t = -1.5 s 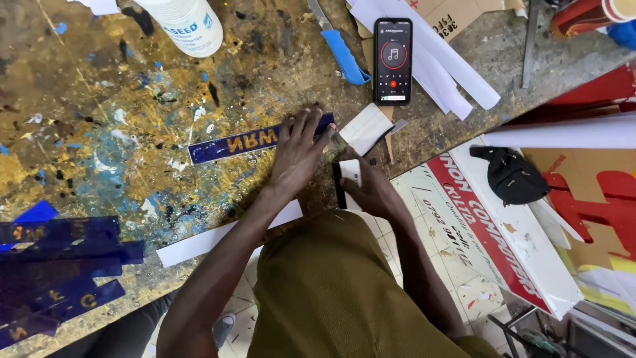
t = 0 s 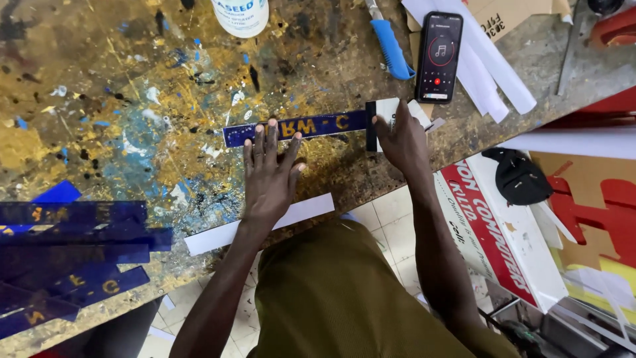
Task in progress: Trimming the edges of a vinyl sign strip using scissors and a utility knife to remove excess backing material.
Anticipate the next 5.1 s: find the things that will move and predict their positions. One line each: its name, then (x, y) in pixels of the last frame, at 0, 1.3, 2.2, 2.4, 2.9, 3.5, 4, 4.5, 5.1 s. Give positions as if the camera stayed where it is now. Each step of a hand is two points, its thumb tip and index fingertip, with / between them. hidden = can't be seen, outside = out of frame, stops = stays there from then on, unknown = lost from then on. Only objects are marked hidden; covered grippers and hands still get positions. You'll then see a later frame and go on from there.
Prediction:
white plastic card with black stripe: (385, 123) (333, 118) (288, 118) (332, 108) (304, 117) (332, 120) (281, 123) (251, 141) (269, 182)
left hand: (305, 165)/(298, 132) (293, 157)/(282, 133) (293, 157)/(273, 126) (292, 159)/(275, 128) (250, 160)/(243, 138) (233, 161)/(230, 140) (230, 164)/(228, 139) (221, 172)/(220, 150) (200, 132)/(226, 151)
right hand: (371, 117)/(399, 103) (319, 129)/(334, 101) (290, 134)/(292, 103) (316, 128)/(332, 104) (289, 132)/(312, 103) (306, 126)/(341, 108) (259, 132)/(284, 102) (228, 138)/(254, 98) (261, 182)/(253, 129)

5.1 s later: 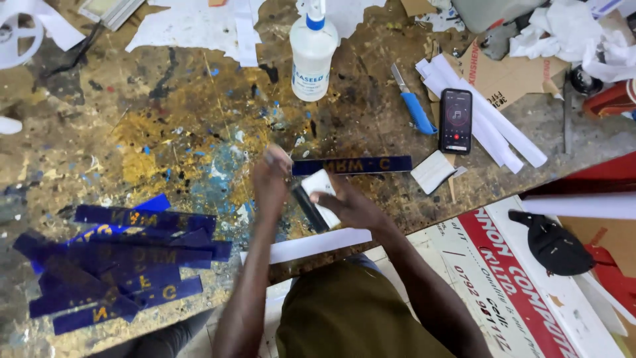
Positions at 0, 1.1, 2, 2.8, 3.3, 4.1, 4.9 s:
blue sign strip with yellow lettering: (352, 165) (352, 165) (351, 166) (346, 167) (349, 167) (353, 168) (368, 203)
white plastic card with black stripe: (319, 200) (378, 166) (390, 168) (371, 133) (372, 126) stops
left hand: (275, 152)/(290, 169) (289, 184)/(287, 174) (326, 193)/(316, 168) (315, 191)/(301, 169) (352, 195)/(349, 177) (399, 189)/(380, 185) (361, 206)/(356, 208)
right hand: (314, 196)/(314, 152) (371, 168)/(392, 145) (382, 169)/(402, 161) (373, 136)/(377, 120) (396, 169)/(401, 149) (395, 181)/(388, 162) (420, 183)/(414, 183)

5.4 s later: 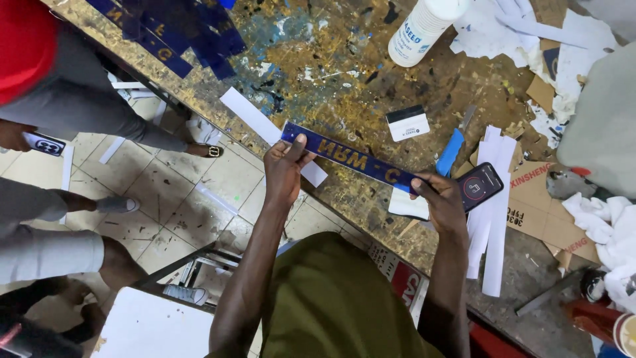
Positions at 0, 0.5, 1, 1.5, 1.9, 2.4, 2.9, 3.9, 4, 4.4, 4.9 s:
blue sign strip with yellow lettering: (353, 159) (359, 159) (371, 154) (401, 135) (400, 136) (411, 121) (380, 106) (310, 137) (309, 136) (291, 130) (275, 140)
blue utility knife: (454, 143) (454, 143) (454, 143) (454, 143) (454, 143) (454, 143) (454, 143) (385, 148) (363, 155) (334, 168) (333, 186)
left hand: (302, 139)/(304, 144) (275, 134)/(287, 135) (320, 145)/(326, 143) (334, 144)/(353, 119) (345, 127)/(342, 133) (372, 131)/(375, 113) (386, 126)/(387, 137) (315, 141)/(314, 138) (314, 140)/(312, 137) (298, 139)/(291, 129) (282, 149)/(277, 145)
right hand: (415, 180)/(409, 177) (422, 181)/(417, 174) (430, 183)/(428, 175) (445, 185)/(440, 177) (447, 189)/(442, 182) (442, 181)/(439, 174) (402, 166)/(391, 171) (388, 164)/(391, 134) (365, 168)/(363, 145) (310, 187)/(321, 157) (318, 198)/(323, 174)

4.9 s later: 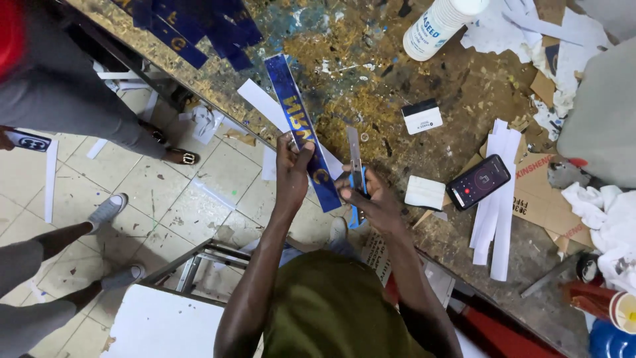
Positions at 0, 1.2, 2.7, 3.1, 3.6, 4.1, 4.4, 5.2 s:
blue sign strip with yellow lettering: (302, 133) (276, 288) outside (295, 357) (282, 356) (278, 349) (280, 343) (285, 353)
blue utility knife: (356, 179) (321, 262) (271, 275) (268, 265) (259, 271) (259, 277) (255, 275) (262, 277)
left hand: (310, 143)/(303, 139) (258, 272)/(272, 282) (274, 345)/(298, 349) (270, 334)/(287, 332) (252, 323)/(263, 327) (244, 310)/(259, 322) (250, 303)/(262, 315) (256, 307)/(264, 314)
right hand: (342, 191)/(343, 168) (318, 263)/(309, 263) (272, 271)/(271, 278) (272, 265)/(266, 271) (266, 272)/(262, 274) (263, 277)/(261, 279) (263, 274)/(258, 279) (271, 270)/(265, 271)

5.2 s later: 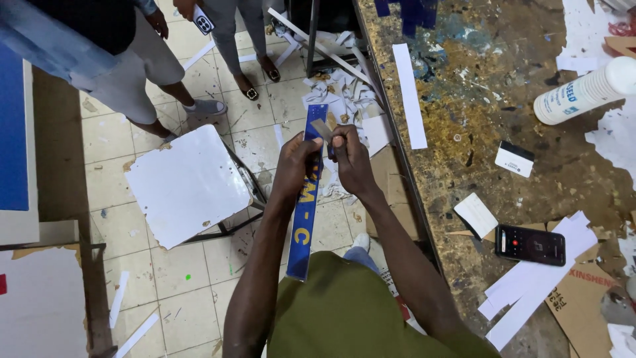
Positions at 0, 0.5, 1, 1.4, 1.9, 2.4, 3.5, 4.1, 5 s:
blue sign strip with yellow lettering: (308, 193) (316, 195) (320, 194) (326, 192) (335, 188) (340, 180) (330, 177) (327, 178) (321, 179)
blue utility knife: (329, 141) (334, 142) (335, 143) (342, 144) (350, 150) (349, 160) (347, 202) (353, 209) (355, 216)
left hand: (321, 139)/(319, 152) (330, 141)/(329, 154) (333, 139)/(332, 152) (340, 137)/(337, 149) (344, 137)/(345, 147) (345, 131)/(347, 143) (329, 141)/(330, 151) (326, 145)/(325, 153) (316, 148)/(319, 155)
right hand: (342, 136)/(333, 141) (348, 135)/(346, 138) (347, 137)/(345, 140) (353, 137)/(348, 142) (358, 142)/(355, 146) (359, 153)/(355, 158) (353, 189)/(350, 195) (354, 196)/(351, 201) (355, 204)/(353, 208)

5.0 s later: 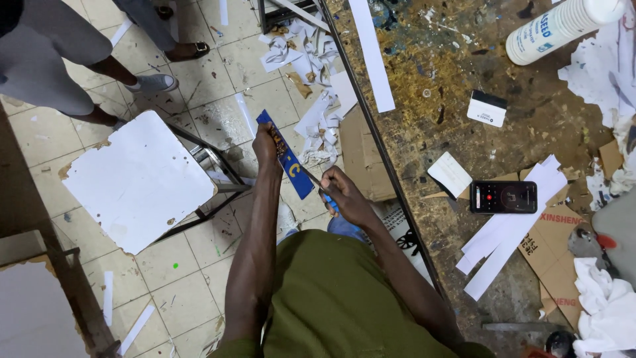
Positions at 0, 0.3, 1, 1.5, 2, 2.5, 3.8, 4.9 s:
blue sign strip with yellow lettering: (285, 155) (284, 148) (276, 131) (249, 123) (247, 100) (254, 109) (287, 114) (335, 126)
blue utility knife: (324, 194) (340, 197) (331, 184) (332, 169) (333, 194) (316, 203) (308, 199) (356, 193)
left hand: (274, 122)/(279, 128) (268, 113)/(269, 124) (290, 140)/(292, 152) (275, 151)/(278, 163) (270, 143)/(270, 159) (280, 155)/(285, 171) (295, 148)/(307, 174) (337, 146)/(348, 169)
right hand: (323, 181)/(321, 185) (333, 171)/(328, 166) (310, 189)/(314, 172) (316, 172)/(330, 152) (316, 172)/(313, 172) (294, 183)/(295, 187) (312, 151)/(298, 169) (360, 162)/(348, 182)

